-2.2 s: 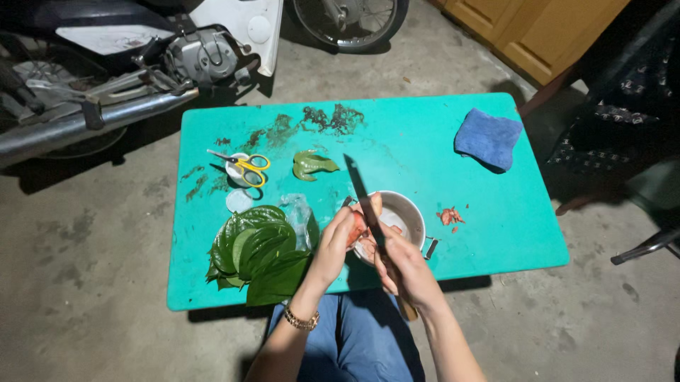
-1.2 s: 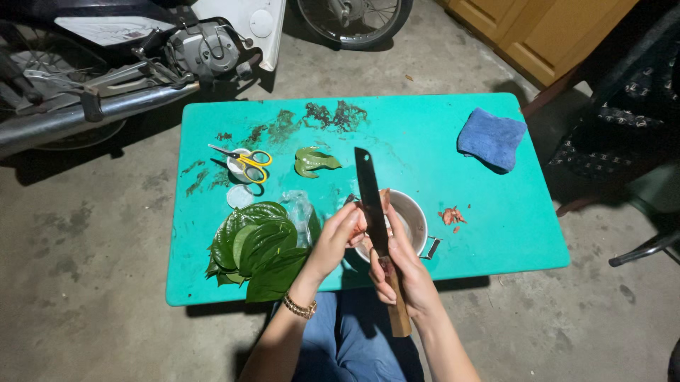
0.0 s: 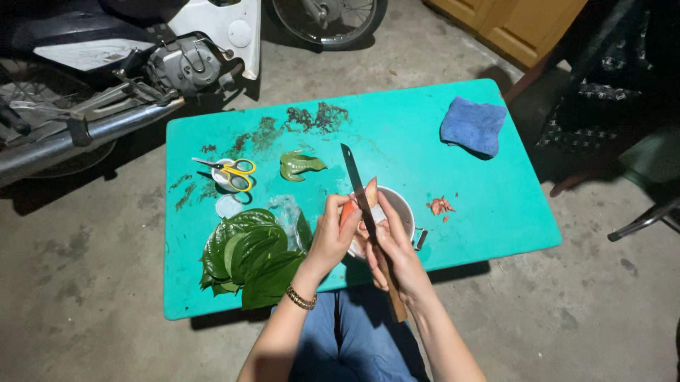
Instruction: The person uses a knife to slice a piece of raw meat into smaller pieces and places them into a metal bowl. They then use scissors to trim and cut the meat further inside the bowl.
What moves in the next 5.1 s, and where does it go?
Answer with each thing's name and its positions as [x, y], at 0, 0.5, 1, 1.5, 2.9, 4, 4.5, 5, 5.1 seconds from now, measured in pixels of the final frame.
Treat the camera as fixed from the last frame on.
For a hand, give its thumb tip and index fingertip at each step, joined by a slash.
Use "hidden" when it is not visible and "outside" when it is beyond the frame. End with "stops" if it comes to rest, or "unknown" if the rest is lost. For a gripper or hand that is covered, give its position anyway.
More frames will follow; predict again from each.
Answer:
knife with wooden handle: [373, 235] [370, 222] [389, 215] [372, 220] [357, 232] [374, 228] [375, 231] stops
long piece of raw meat: [358, 206] [357, 198] [364, 197] [353, 197] [339, 177] [346, 188] stops
left hand: [357, 211]/[348, 203] [357, 206]/[351, 202] [360, 199]/[360, 189] [344, 208]/[353, 203] [327, 201]/[328, 185] [338, 197]/[346, 187] [340, 195]/[353, 191] stops
right hand: [380, 227]/[379, 195] [380, 217]/[376, 190] [402, 206]/[385, 186] [381, 237]/[378, 213] [360, 245]/[365, 206] [386, 220]/[368, 200] [389, 222]/[368, 202] [385, 223]/[360, 215] [385, 225]/[364, 207]

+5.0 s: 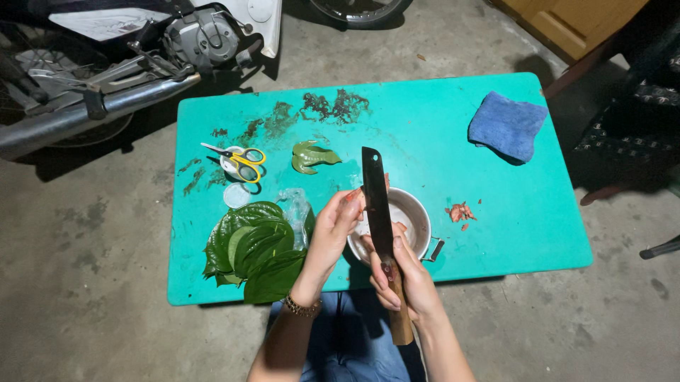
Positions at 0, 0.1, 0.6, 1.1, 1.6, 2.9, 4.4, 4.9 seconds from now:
long piece of raw meat: [361, 197] [360, 198] [372, 203] [384, 205] [391, 202] [373, 194] [387, 197] [383, 197]
left hand: [355, 203]/[364, 197] [358, 203]/[364, 196] [370, 209]/[377, 200] [385, 218]/[381, 204] [371, 215]/[382, 209] [360, 212]/[365, 198] [375, 212]/[374, 208] [371, 213]/[373, 204]
right hand: [398, 236]/[372, 223] [398, 238]/[377, 216] [402, 230]/[379, 214] [410, 242]/[398, 218] [400, 243]/[395, 212] [388, 262]/[394, 232] [397, 249]/[399, 215] [392, 252]/[398, 219]

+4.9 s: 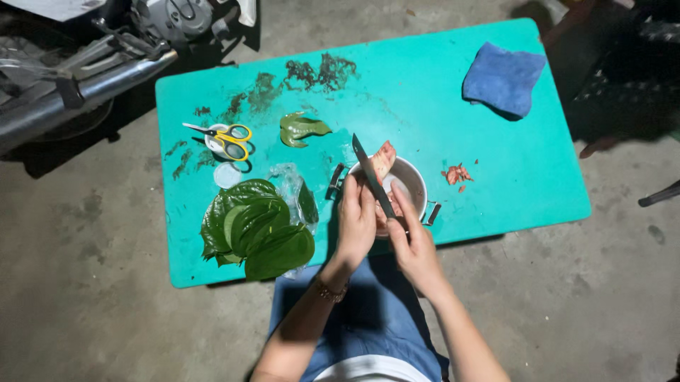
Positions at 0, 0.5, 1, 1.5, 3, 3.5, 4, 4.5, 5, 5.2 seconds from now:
knife with wooden handle: [389, 212] [391, 212] [412, 223] [399, 229] [393, 216] [388, 210] [388, 199] [397, 202] [383, 207] [384, 205]
long piece of raw meat: [378, 166] [380, 158] [378, 179] [378, 178] [373, 169] [374, 168] [379, 160] [368, 155] [372, 166] [373, 168]
left hand: [367, 183]/[369, 174] [371, 180]/[367, 166] [365, 182]/[375, 169] [366, 183]/[382, 178] [365, 182]/[373, 175] [370, 177]/[363, 168] [371, 171]/[367, 165] [353, 169]/[363, 163] [354, 182]/[365, 171] [356, 181]/[364, 177]
right hand: [392, 222]/[396, 187] [394, 217]/[392, 186] [428, 216]/[401, 197] [413, 220]/[387, 204] [402, 199]/[393, 166] [396, 200]/[393, 165] [401, 192]/[397, 161] [404, 201]/[391, 168] [391, 206]/[376, 180] [389, 209]/[376, 183]

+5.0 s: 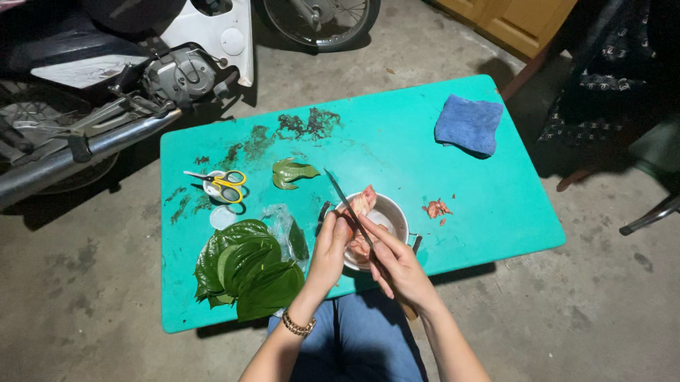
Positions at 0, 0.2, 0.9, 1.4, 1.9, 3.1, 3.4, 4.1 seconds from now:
knife with wooden handle: [370, 244] [370, 242] [360, 233] [377, 238] [388, 242] [351, 265] [354, 268] [375, 259]
long piece of raw meat: [358, 207] [359, 208] [354, 198] [355, 217] [343, 219] [325, 209] [326, 210] [348, 233]
left hand: [342, 221]/[352, 212] [344, 220]/[352, 217] [346, 227]/[346, 218] [346, 223]/[350, 213] [324, 215]/[346, 230] [324, 224]/[327, 198] [320, 229]/[330, 206] [332, 226]/[349, 221]
right hand: [376, 243]/[361, 219] [375, 245]/[362, 222] [364, 242]/[361, 217] [392, 234]/[375, 232] [398, 234]/[376, 223] [354, 278]/[352, 247] [349, 276]/[351, 238] [385, 251]/[371, 228]

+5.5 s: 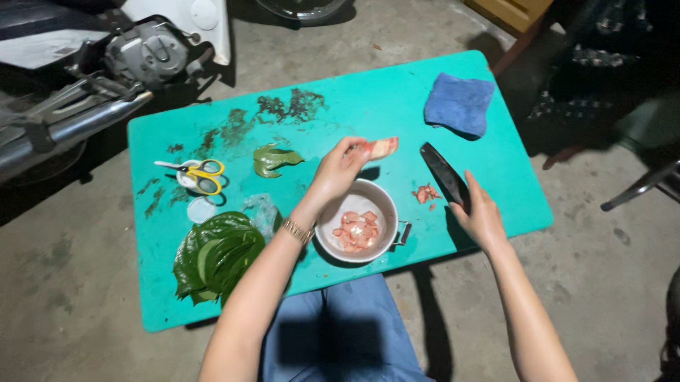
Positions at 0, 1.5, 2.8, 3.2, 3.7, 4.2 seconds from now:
knife with wooden handle: [461, 197] [448, 184] stops
metal bowl with handles: [356, 221] [356, 221] [356, 221] [356, 221] [327, 234] [323, 237]
small meat slices: [357, 230] [353, 241] [334, 232] [334, 232] [330, 242] [316, 236]
left hand: [368, 151]/[365, 142] [352, 228]/[352, 217] [326, 237]/[323, 235] [329, 235]/[328, 235] [331, 219]/[331, 216] [323, 233]/[328, 214]
right hand: [452, 204]/[469, 170] [358, 226]/[356, 213] [331, 239]/[332, 230] [332, 250]/[330, 229] [347, 226]/[331, 212] [343, 219]/[338, 210]

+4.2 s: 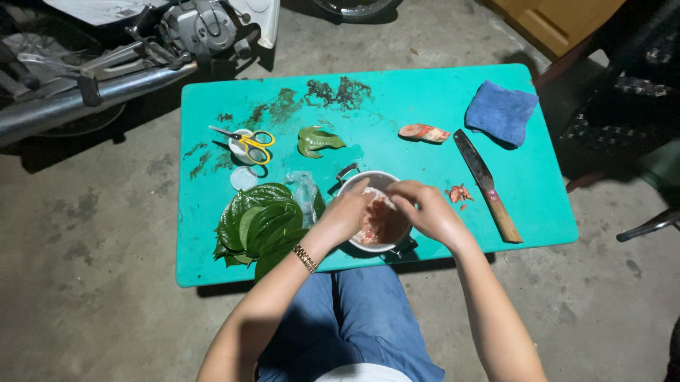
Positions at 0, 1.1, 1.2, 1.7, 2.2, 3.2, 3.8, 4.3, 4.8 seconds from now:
yellow-handled scissors: [246, 141] [246, 132] [250, 136] [358, 171] [418, 229] [399, 235] [423, 244] [408, 251] [398, 257]
left hand: [365, 212]/[372, 195] [391, 220]/[392, 195] [393, 217]/[391, 195] [385, 216]/[374, 206] [346, 202]/[349, 199] [375, 204]/[378, 204] [375, 198]/[373, 201] [377, 206]/[378, 200] [382, 214]/[388, 217]
right hand: [393, 199]/[387, 190] [263, 146]/[258, 122] [267, 146]/[262, 122] [369, 190]/[354, 183] [429, 242]/[435, 230] [401, 254]/[413, 246] [421, 266]/[422, 257] [426, 260]/[403, 271] [422, 264]/[394, 281]

